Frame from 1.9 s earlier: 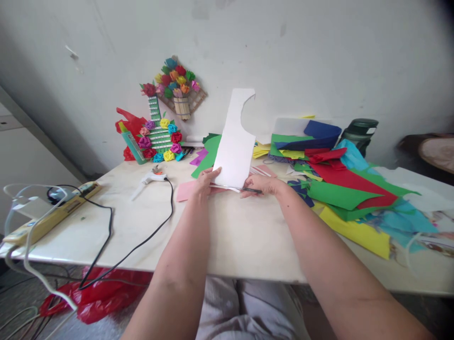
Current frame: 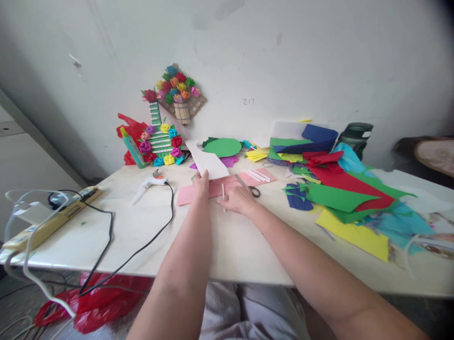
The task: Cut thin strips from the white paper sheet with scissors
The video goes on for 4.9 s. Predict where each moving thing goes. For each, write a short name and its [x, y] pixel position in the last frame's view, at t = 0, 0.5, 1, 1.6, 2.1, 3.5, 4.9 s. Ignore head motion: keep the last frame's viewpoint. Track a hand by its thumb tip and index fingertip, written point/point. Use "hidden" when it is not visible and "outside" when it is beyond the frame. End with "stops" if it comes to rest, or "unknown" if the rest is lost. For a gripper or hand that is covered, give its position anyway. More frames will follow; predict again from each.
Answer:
thin white paper strip: [223, 195] [231, 182] [230, 182] [230, 178] stops
left hand: [207, 170]/[207, 170] [207, 169]/[203, 164] [220, 165]/[222, 172] [222, 166]/[224, 171] [224, 167]/[226, 171] [222, 167]/[222, 171] [226, 167]/[226, 172]
right hand: [219, 200]/[227, 198] [231, 187]/[232, 188] [232, 179]/[230, 184] [231, 180]/[232, 186] stops

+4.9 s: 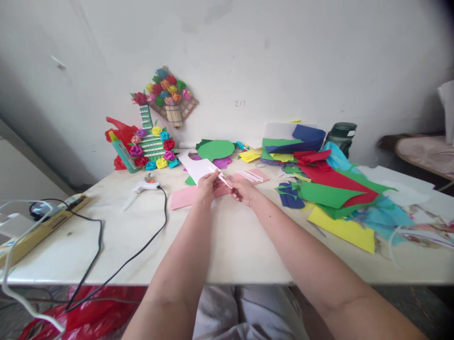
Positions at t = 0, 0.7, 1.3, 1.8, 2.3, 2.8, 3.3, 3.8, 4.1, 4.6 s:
thin white paper strip: [223, 178] [221, 173] [228, 174] [231, 186] [232, 188] [233, 188] [233, 189] [233, 188] [231, 178] [223, 175]
left hand: [220, 169]/[220, 174] [214, 166]/[220, 173] [220, 173]/[220, 172] [233, 185]/[234, 188] [236, 188]/[236, 189] [238, 187]/[240, 188] [236, 187]/[237, 190] [237, 188]/[236, 191] [232, 181]/[232, 184] [226, 176]/[225, 177]
right hand: [225, 182]/[227, 186] [228, 181]/[230, 183] [238, 170]/[239, 172] [239, 170]/[241, 174] [237, 171]/[240, 177] [237, 171]/[241, 179] [235, 171]/[242, 179] [238, 170]/[242, 178] [242, 169]/[242, 177] [241, 194]/[241, 189]

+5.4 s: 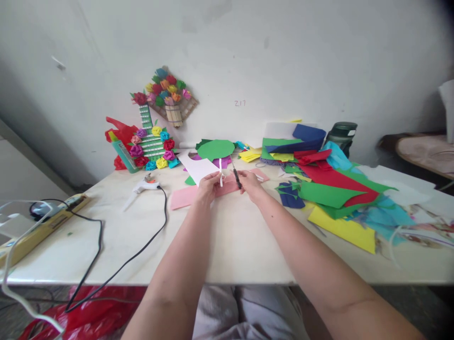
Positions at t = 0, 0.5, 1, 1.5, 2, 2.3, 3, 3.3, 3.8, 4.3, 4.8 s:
black-handled scissors: [236, 177] [232, 180] [226, 178] [225, 178] [225, 179] [225, 179] [224, 180] [222, 180] [223, 180] [234, 182] [236, 189]
right hand: [231, 173]/[232, 175] [226, 177]/[228, 179] [222, 183]/[227, 181] [223, 184]/[228, 181] [226, 184]/[228, 181] [224, 183]/[227, 181] [222, 186]/[227, 181] [220, 186]/[227, 181] [223, 186]/[227, 182] [236, 187]/[239, 187] [235, 177]/[237, 184]

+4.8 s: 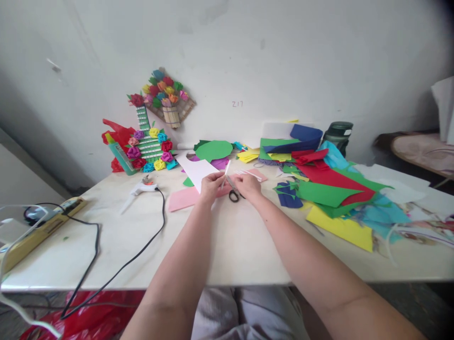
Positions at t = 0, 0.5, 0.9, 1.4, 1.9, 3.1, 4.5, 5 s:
white paper sheet: [196, 170] [196, 170] [196, 170] [196, 170] [196, 170] [196, 170] [206, 170] [208, 168]
thin white paper strip: [226, 171] [231, 182] [234, 180] [236, 180] [246, 171] [252, 170] hidden hidden
left hand: [227, 176]/[226, 174] [229, 174]/[232, 180] [233, 181]/[230, 185] [236, 183]/[232, 188] [230, 176]/[226, 179] [221, 170]/[221, 174] [199, 176]/[190, 176] [209, 176]/[203, 174]
right hand: [233, 178]/[235, 184] [236, 172]/[238, 179] [239, 168]/[241, 176] [239, 170]/[243, 177] [245, 168]/[248, 171] [265, 173]/[265, 174] [225, 192]/[221, 184] [227, 193]/[223, 179]

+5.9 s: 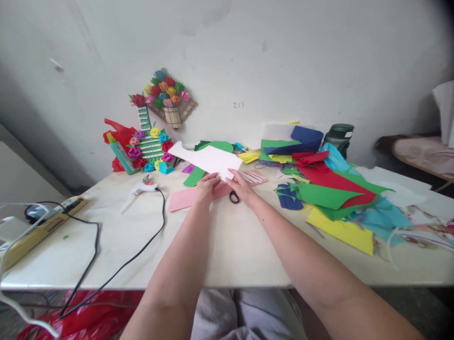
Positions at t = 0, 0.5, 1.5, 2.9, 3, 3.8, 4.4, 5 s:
white paper sheet: [211, 160] [209, 152] [207, 160] [184, 163] [185, 163] [181, 166] stops
black-handled scissors: [233, 195] [233, 195] [233, 195] [232, 194] [232, 193] [236, 176] [226, 182] [225, 183]
left hand: [221, 177]/[217, 174] [222, 172]/[218, 172] [222, 174]/[222, 170] [216, 174]/[214, 173] [216, 174]/[214, 173] [212, 172]/[210, 171] [209, 170]/[208, 170] [210, 169]/[210, 169]
right hand: [226, 179]/[227, 170] [232, 178]/[230, 174] [239, 168]/[237, 173] [235, 195]/[235, 190] [235, 196]/[235, 191] [231, 179]/[231, 177] [218, 181]/[223, 184] [216, 185]/[223, 187]

